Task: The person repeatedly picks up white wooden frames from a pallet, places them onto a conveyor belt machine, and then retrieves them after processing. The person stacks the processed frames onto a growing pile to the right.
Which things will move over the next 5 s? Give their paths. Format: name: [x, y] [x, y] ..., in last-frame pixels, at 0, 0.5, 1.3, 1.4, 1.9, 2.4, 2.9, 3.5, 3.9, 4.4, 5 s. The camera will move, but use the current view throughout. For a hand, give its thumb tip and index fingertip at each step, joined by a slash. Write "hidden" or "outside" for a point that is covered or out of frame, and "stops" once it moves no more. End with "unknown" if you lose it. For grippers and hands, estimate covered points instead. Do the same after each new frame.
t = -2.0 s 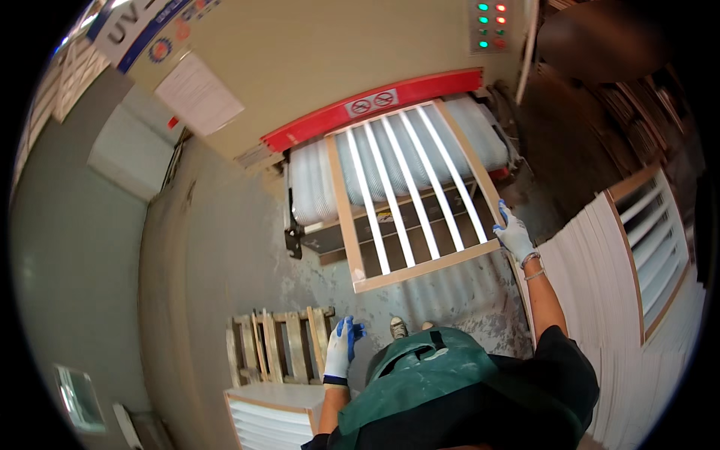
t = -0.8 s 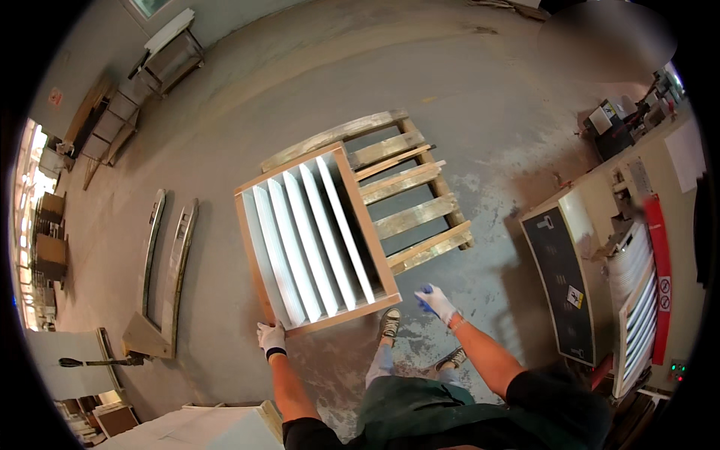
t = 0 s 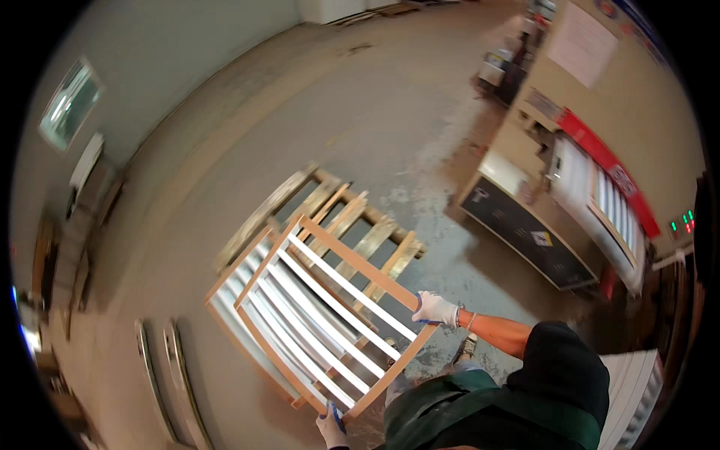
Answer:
white slatted wooden frame: [334, 315] [524, 261] [612, 266] [613, 264] [617, 249] [616, 241] [617, 256] [613, 276] [616, 281] [609, 284] [608, 279]
white slatted wooden frame: hidden hidden hidden hidden [636, 248] [643, 231] stops
left hand: [331, 403]/[334, 406] [430, 345]/[427, 348] [564, 283]/[553, 286] [565, 284]/[553, 281] [566, 264]/[547, 282] [568, 255]/[559, 262] [567, 280]/[556, 288] [553, 306]/[541, 310] [567, 313]/[555, 316] [555, 313]/[541, 315] [558, 313]/[545, 316]
right hand: [413, 319]/[418, 303] [549, 338]/[554, 329] [597, 340]/[599, 339] [599, 336]/[601, 337] [614, 321]/[610, 320] [617, 310]/[613, 314] [609, 330]/[607, 331] [601, 353]/[600, 352] [597, 358]/[595, 358] stops

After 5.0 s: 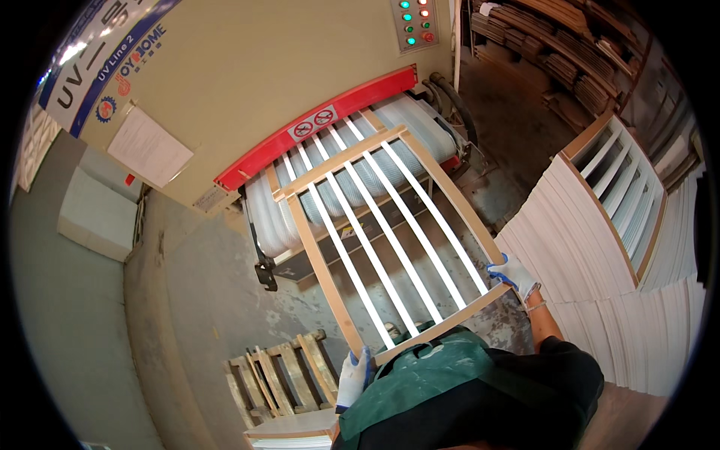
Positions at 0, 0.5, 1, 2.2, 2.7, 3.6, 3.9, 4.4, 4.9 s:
white slatted wooden frame: [388, 241] [383, 230] [375, 211] [343, 156] stops
white slatted wooden frame: outside outside outside outside outside [263, 387] [331, 299] [365, 253] [335, 245]
left hand: [366, 349]/[367, 352] [353, 332]/[359, 340] [345, 336]/[354, 336] outside outside [324, 440]/[330, 441] [321, 377]/[326, 380] [344, 358]/[344, 361] [324, 335]/[340, 347]
right hand: [489, 269]/[491, 264] [486, 238]/[482, 243] [469, 212]/[472, 223] [333, 406]/[339, 403] [331, 421]/[333, 408] [381, 363]/[384, 345] [464, 307]/[464, 295] [476, 281]/[477, 276] [465, 252]/[465, 249]

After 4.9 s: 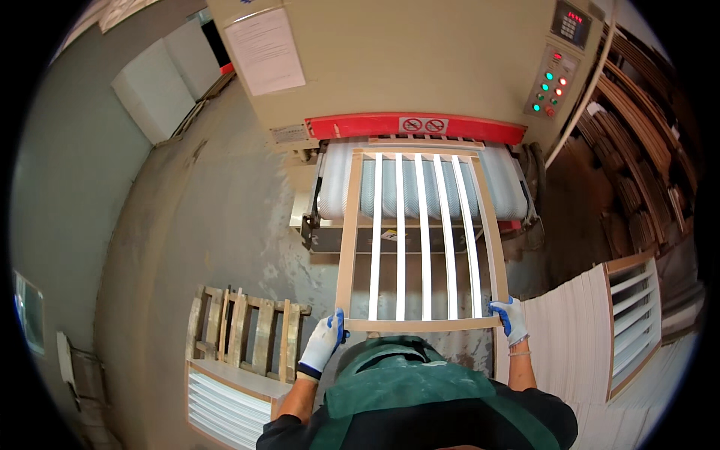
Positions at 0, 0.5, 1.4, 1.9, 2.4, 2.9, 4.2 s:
white slatted wooden frame: [421, 236] [413, 215] [432, 234] [435, 252] [436, 256] [437, 258] [439, 243]
white slatted wooden frame: hidden [403, 211] [463, 182] stops
left hand: [340, 311]/[344, 330] [345, 288]/[353, 298] [355, 314]/[352, 321] [356, 333]/[354, 334] [358, 337]/[357, 343] [358, 344]/[355, 343] [359, 318]/[357, 327]
right hand: [493, 303]/[493, 301] [493, 280]/[492, 279] [496, 303]/[496, 300] [500, 321]/[500, 318] [499, 327]/[499, 321] [500, 331]/[500, 326] [513, 300]/[505, 302]

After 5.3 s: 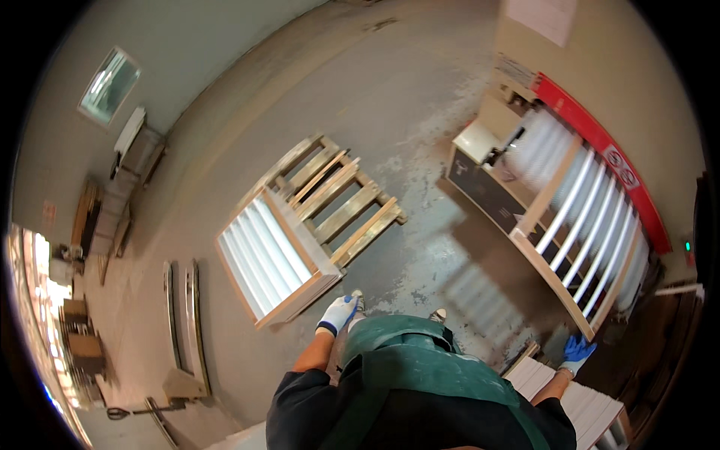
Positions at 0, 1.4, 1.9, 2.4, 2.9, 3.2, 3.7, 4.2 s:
white slatted wooden frame: [585, 231] [610, 186] [610, 186] [610, 186] [610, 186] [610, 186] hidden hidden
white slatted wooden frame: [266, 256] [247, 240] [253, 228] [453, 214] [597, 266] [609, 256] [606, 232] [605, 235]
white slatted wooden frame: hidden hidden hidden hidden hidden hidden [604, 231] [623, 215]
left hand: [359, 307]/[357, 303] [274, 324]/[272, 330] [268, 316]/[271, 325] [347, 269]/[343, 272] [471, 257]/[459, 253] [485, 252]/[475, 251] [490, 223]/[491, 239] [496, 230]/[497, 239]
right hand: [599, 339]/[590, 328] [330, 272]/[341, 265] [324, 261]/[338, 254] [480, 328]/[490, 323] [542, 355]/[545, 354] [562, 345]/[563, 345] [586, 332]/[581, 331] [581, 334]/[578, 333]

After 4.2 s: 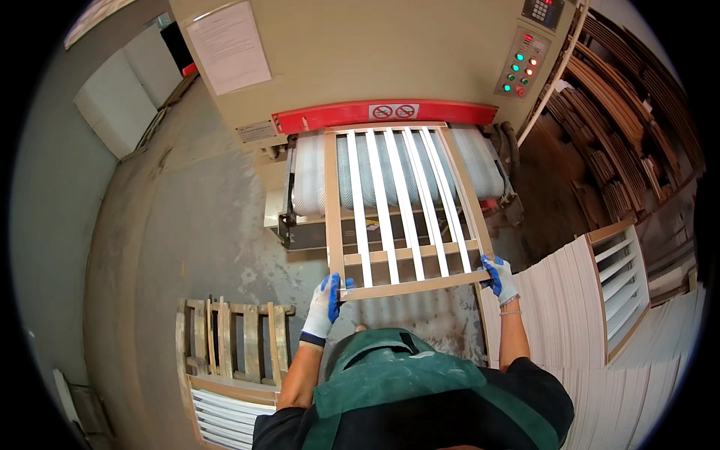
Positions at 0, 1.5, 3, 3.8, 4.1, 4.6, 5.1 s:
white slatted wooden frame: [405, 208] [421, 251] [417, 225] [412, 194] [403, 155] stops
left hand: [335, 276]/[345, 279] [367, 342]/[358, 340] [361, 315]/[357, 313] [325, 398]/[326, 397] [312, 436]/[317, 438] outside outside
right hand: [484, 257]/[482, 258] [493, 318]/[493, 316] [501, 268]/[493, 277] [508, 235]/[496, 237] [492, 250]/[474, 255] [272, 381]/[277, 373] [282, 402]/[283, 389]

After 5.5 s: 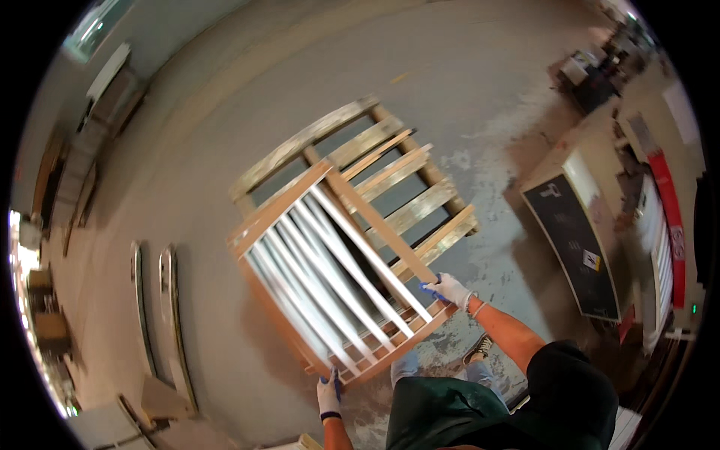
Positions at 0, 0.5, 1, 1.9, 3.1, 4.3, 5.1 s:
white slatted wooden frame: [338, 273] [504, 292] [641, 306] [654, 313] [656, 311] [648, 334] [642, 332]
white slatted wooden frame: hidden [540, 298] [662, 317] [669, 318] [679, 290] stops
left hand: [335, 370]/[337, 377] [398, 382]/[394, 395] [584, 332]/[574, 329] [627, 317]/[614, 319] [615, 318]/[606, 317] [607, 353]/[595, 344] [598, 354]/[589, 345]
right hand: [426, 288]/[433, 286] [538, 346]/[541, 337] [604, 388]/[603, 388] [622, 385]/[616, 382] [622, 386]/[617, 384] [606, 406]/[604, 403] [601, 405]/[598, 403]

